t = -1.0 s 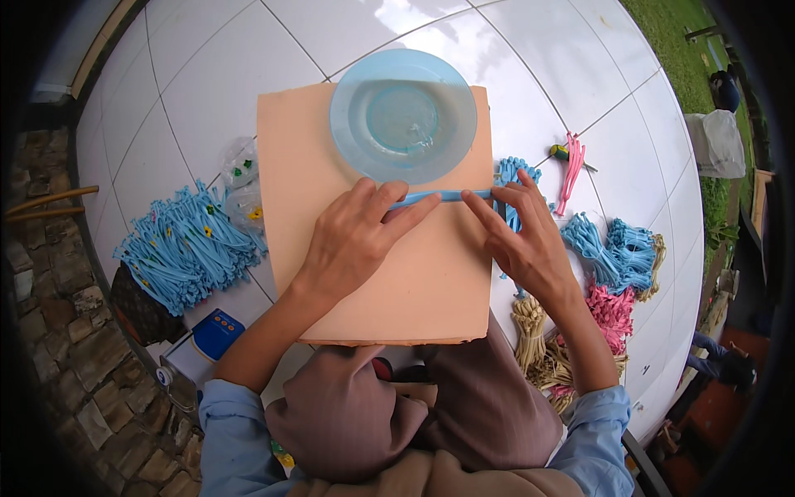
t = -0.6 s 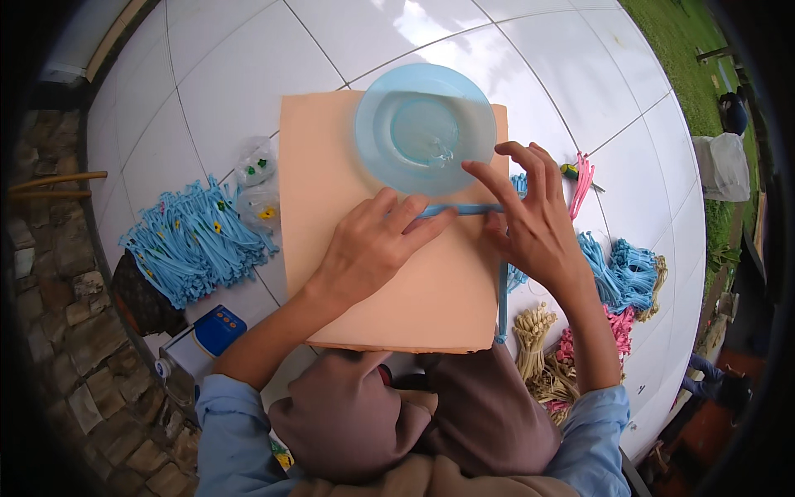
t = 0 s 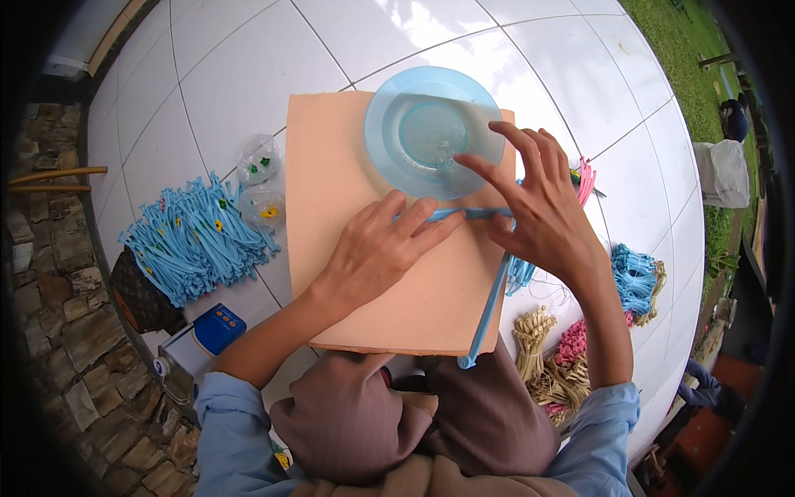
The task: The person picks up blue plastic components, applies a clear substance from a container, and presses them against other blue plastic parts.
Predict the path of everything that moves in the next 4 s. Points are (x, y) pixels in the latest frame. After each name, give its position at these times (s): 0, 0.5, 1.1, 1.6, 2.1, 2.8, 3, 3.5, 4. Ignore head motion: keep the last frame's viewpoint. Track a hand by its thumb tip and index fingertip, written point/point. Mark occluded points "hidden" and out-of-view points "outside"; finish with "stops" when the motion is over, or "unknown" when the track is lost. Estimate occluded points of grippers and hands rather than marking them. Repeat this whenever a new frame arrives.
light blue plastic sandal strap: (492, 212) (497, 213) (498, 212) (501, 216) (640, 365) (59, 286) (202, 213) (297, 184) hidden
left hand: (415, 238)/(457, 217) (417, 238)/(454, 214) (417, 237)/(454, 212) (416, 236)/(455, 216) (523, 333)/(537, 358) (151, 371)/(136, 239) (237, 253)/(237, 223) (297, 222)/(292, 201) (117, 285)/(119, 216)
right hand: (498, 216)/(472, 167) (504, 228)/(484, 222) (502, 230)/(484, 216) (511, 222)/(534, 189) (604, 377)/(692, 318) unknown

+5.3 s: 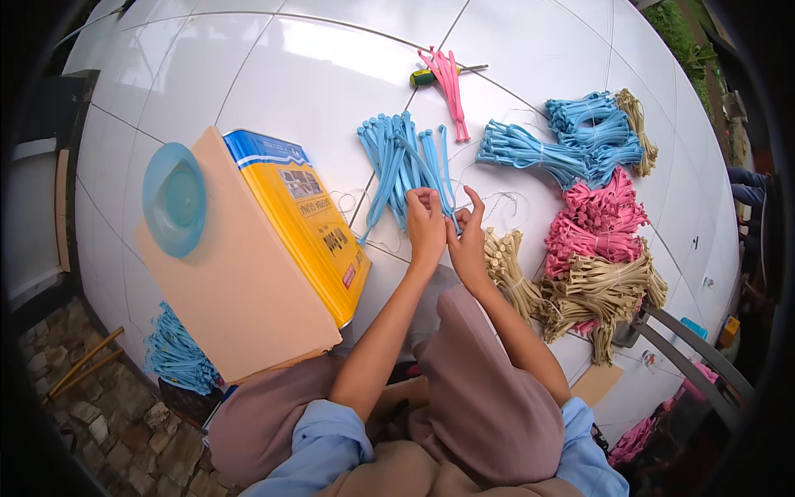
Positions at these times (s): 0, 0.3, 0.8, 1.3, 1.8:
light blue plastic sandal strap: (445, 184) (460, 184) (493, 216) (531, 148) (584, 198)
light blue plastic sandal strap: hidden (392, 185) (388, 175) (401, 147) (384, 141)
left hand: (432, 190)/(428, 192) (403, 144)/(401, 154) (410, 149)/(410, 140) (435, 141)/(435, 128) (409, 124)/(410, 117)
right hand: (446, 222)/(467, 188) (484, 217)/(506, 184) (519, 233)/(550, 226) (546, 158)/(556, 142) (634, 223)/(645, 182)

